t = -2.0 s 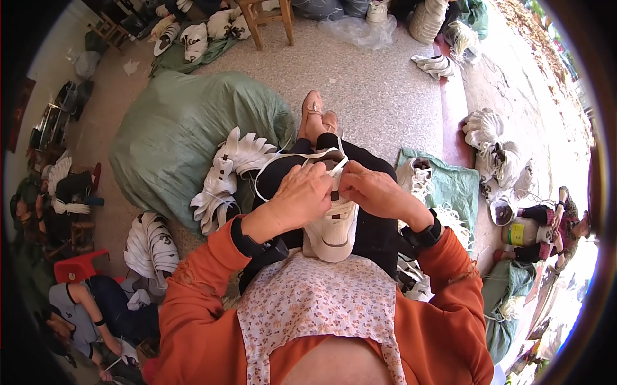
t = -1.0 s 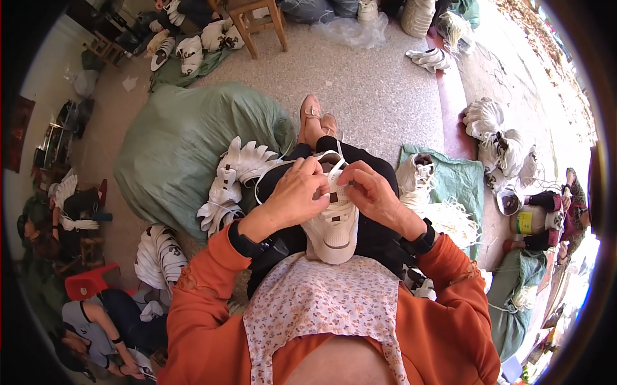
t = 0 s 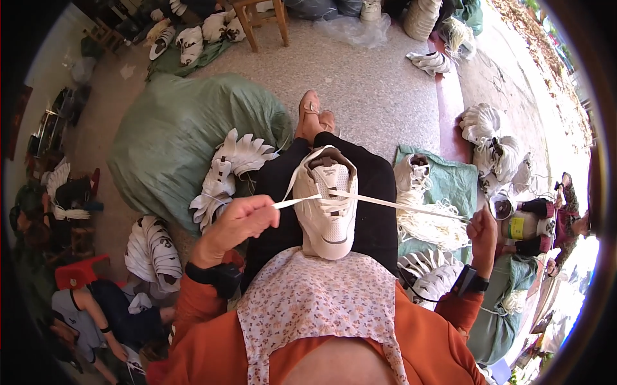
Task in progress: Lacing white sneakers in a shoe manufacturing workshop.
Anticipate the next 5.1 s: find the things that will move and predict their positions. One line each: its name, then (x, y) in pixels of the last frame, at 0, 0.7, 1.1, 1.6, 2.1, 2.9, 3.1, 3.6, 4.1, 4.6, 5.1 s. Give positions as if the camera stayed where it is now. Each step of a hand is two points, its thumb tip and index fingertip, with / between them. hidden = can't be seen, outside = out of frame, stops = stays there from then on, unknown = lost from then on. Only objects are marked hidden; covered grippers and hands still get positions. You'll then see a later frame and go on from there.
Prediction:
white sneaker: (326, 204) (403, 268) (326, 202) (327, 206) (329, 205) (329, 205) (329, 205) (329, 205) (328, 206) (330, 205) (325, 204)
white shoelace: (334, 196) (110, 292) (335, 200) (331, 200) (331, 199) (333, 198) (334, 198) (331, 199) (330, 199) (341, 198) (335, 194)
left hand: (274, 212)/(272, 225) (54, 317)/(72, 328) (222, 239)/(220, 210) (322, 194)/(321, 190) (320, 190)/(316, 191) (327, 194)/(325, 191) (327, 196)/(325, 192) (327, 195)/(325, 155) (324, 194)/(326, 166) (319, 175)/(321, 163) (294, 190)/(285, 192)
right hand: (488, 205)/(481, 219) outside/(106, 299) (335, 166)/(334, 161) (327, 177)/(332, 174) (333, 170)/(328, 173) (331, 168)/(331, 174) (333, 168)/(331, 174) (340, 164)/(337, 167) (341, 198)/(340, 192) (500, 181)/(502, 179) (463, 176)/(461, 170)

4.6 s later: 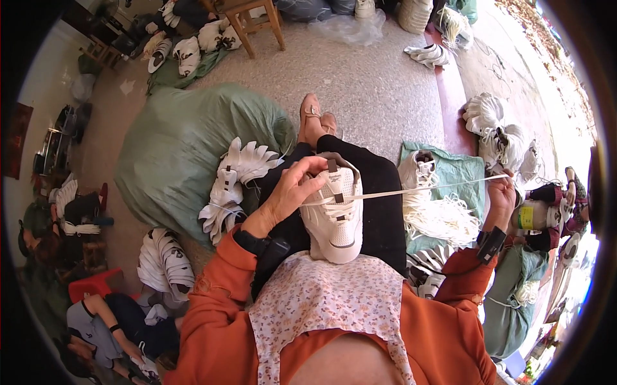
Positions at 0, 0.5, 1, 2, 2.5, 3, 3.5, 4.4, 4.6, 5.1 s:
left hand: (319, 181)/(320, 169) (295, 199)/(287, 201) (327, 203)/(326, 200) (320, 199)/(323, 192) (321, 200)/(320, 172) (326, 202)/(333, 159) (331, 195)/(330, 160) (339, 184)/(343, 166) (344, 190)/(343, 185) (347, 193)/(346, 187)
right hand: (503, 170)/(505, 167) (465, 168)/(463, 162) (371, 209)/(366, 192) (383, 173)/(376, 190) (499, 174)/(498, 179) (473, 187)/(471, 182) (373, 196)/(370, 188) (385, 181)/(382, 176) (372, 190)/(368, 187) (361, 191)/(364, 191)

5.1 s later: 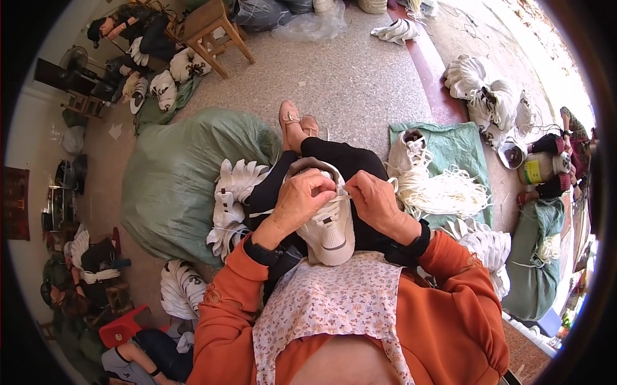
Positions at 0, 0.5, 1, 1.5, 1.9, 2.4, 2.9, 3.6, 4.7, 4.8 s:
white sneaker: (326, 214) (326, 214) (327, 214) (327, 213) (321, 211) (321, 212) (320, 212) (316, 213) (310, 216) (310, 216)
white shoelace: (335, 200) (336, 202) (339, 203) (337, 201) (321, 195) (326, 197) (327, 197) (312, 201) (315, 199) (312, 202)
left hand: (333, 193)/(332, 188) (334, 194)/(332, 188) (333, 194)/(331, 188) (317, 185)/(315, 185) (193, 162)/(189, 156) (309, 185)/(305, 173) (314, 184)/(305, 180) (274, 213)/(283, 214) (184, 245)/(190, 235) (197, 239)/(206, 228)
right hand: (348, 188)/(351, 187) (348, 190)/(347, 194) (348, 188)/(341, 172) (345, 188)/(331, 180) (351, 180)/(333, 174) (358, 189)/(349, 186) (353, 195)/(338, 169) (327, 178)/(326, 174) (417, 379)/(404, 367) outside

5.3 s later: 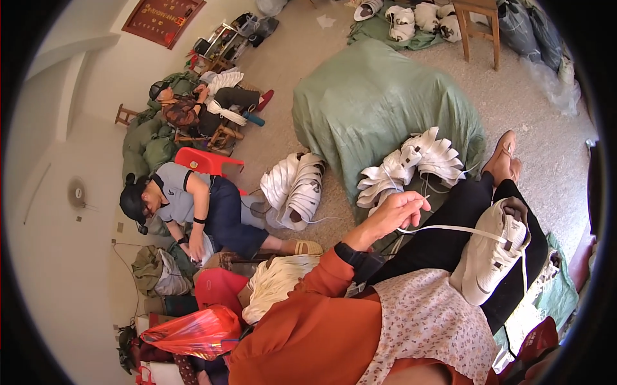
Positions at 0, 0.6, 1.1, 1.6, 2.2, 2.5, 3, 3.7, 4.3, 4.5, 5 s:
white shoelace: (494, 238) (498, 243) (501, 250) (500, 250) (501, 254) (495, 248) (493, 246) (507, 242) (504, 247) stops
left hand: (420, 201)/(426, 210) (459, 223)/(456, 227) (489, 233)/(483, 238) (491, 234)/(481, 235) (495, 237)/(487, 233) (498, 230)/(508, 220) (488, 239)/(490, 226) (489, 252)/(489, 246) (496, 224)/(502, 219) (494, 224)/(500, 219) (481, 253)/(492, 238)
right hand: (472, 360)/(479, 345) (475, 355)/(480, 343) (484, 341)/(488, 331) (488, 316)/(489, 308) (519, 263)/(521, 255) (509, 250)/(508, 243) (499, 237)/(497, 232) (592, 212)/(591, 212) (551, 245)/(548, 242) (527, 240)/(529, 232) (514, 272)/(519, 269)

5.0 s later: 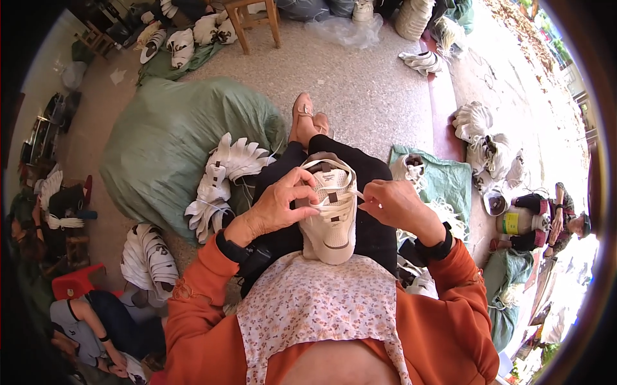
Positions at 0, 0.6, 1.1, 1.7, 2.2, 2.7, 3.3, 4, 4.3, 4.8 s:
white shoelace: (335, 197) (333, 198) (337, 197) (343, 198) (342, 199) (330, 200) (339, 198) (335, 214) (338, 194) (337, 194)
left hand: (315, 217)/(315, 199) (320, 216)/(320, 187) (336, 214)/(333, 176) (339, 213)/(335, 177) (333, 214)/(329, 179) (315, 218)/(307, 210) (324, 200)/(315, 193) (330, 205)/(332, 178) (322, 188)/(326, 184) (328, 205)/(329, 179)
right hand: (363, 208)/(367, 201) (352, 200)/(352, 195) (364, 204)/(358, 196) (360, 209)/(367, 207) (365, 218)/(370, 185) (348, 196)/(343, 182) (367, 186)/(363, 185) (325, 204)/(314, 192) (360, 131)/(368, 150) (341, 161)/(345, 166)

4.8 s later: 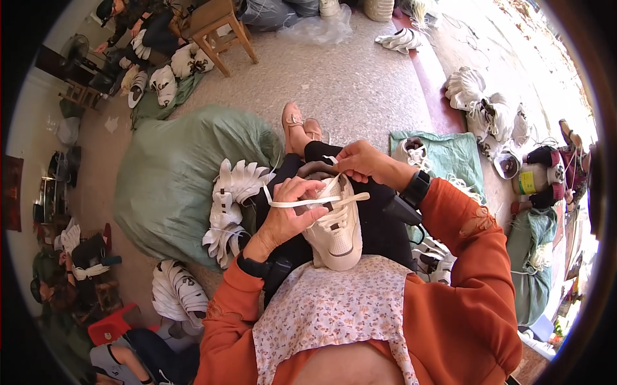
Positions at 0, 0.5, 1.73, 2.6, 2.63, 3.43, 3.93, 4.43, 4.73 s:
white shoelace: (335, 200) (334, 199) (331, 218) (325, 202) (326, 201) (341, 199) stops
left hand: (326, 214)/(322, 188) (330, 213)/(323, 189) (330, 201)/(337, 186) (230, 232)/(244, 234) (241, 237)/(251, 240) (335, 198)/(332, 191) (338, 195)/(330, 195) (333, 187)/(332, 184) (336, 193)/(337, 186)
right hand: (333, 166)/(339, 169) (340, 153)/(341, 156) (349, 316)/(327, 315) (402, 134)/(390, 135) (404, 135)/(392, 136) (413, 132)/(401, 132) (419, 141)/(409, 135) (377, 154)/(370, 156) (358, 188)/(354, 190)

